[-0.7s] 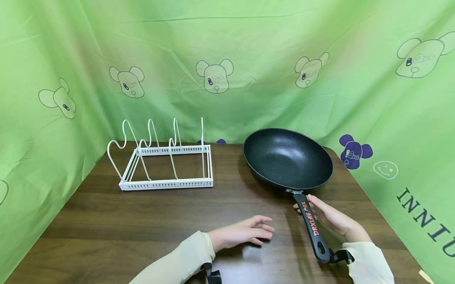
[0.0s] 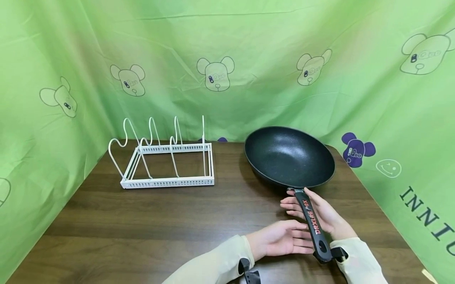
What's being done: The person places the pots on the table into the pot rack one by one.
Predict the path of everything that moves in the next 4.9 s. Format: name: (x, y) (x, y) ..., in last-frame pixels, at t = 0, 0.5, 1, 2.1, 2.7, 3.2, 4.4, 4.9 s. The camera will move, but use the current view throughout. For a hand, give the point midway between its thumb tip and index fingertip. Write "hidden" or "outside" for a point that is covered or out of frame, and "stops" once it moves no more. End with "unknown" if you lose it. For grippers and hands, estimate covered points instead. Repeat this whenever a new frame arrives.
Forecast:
black wok with handle: (289, 158) (290, 158) (290, 158) (292, 148) (286, 141) (275, 134) (275, 127) (270, 117)
left hand: (324, 227) (337, 226) (338, 229) (336, 228) (332, 227) (325, 225) (307, 207) (302, 205)
right hand: (308, 190) (307, 191) (307, 192) (305, 187) (301, 182) (292, 179) (282, 170) (278, 164)

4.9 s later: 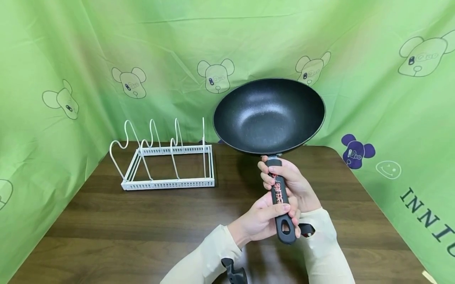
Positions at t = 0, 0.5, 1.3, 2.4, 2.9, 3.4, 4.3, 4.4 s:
black wok with handle: (269, 118) (262, 111) (247, 106) (239, 103) (240, 95) (228, 90) (212, 91) (210, 93)
left hand: (301, 206) (293, 201) (270, 204) (249, 215) (233, 210) (221, 212) (193, 214) (190, 215)
right hand: (277, 165) (269, 163) (249, 167) (229, 172) (227, 167) (221, 168) (198, 172) (194, 174)

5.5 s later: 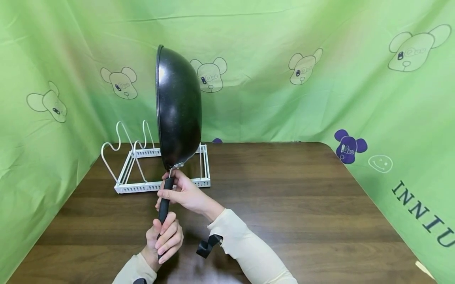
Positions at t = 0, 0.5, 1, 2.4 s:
black wok with handle: (178, 110) (178, 121) (180, 133) (180, 133)
left hand: (170, 226) (172, 228) (177, 226) (189, 225)
right hand: (173, 186) (175, 191) (177, 194) (188, 194)

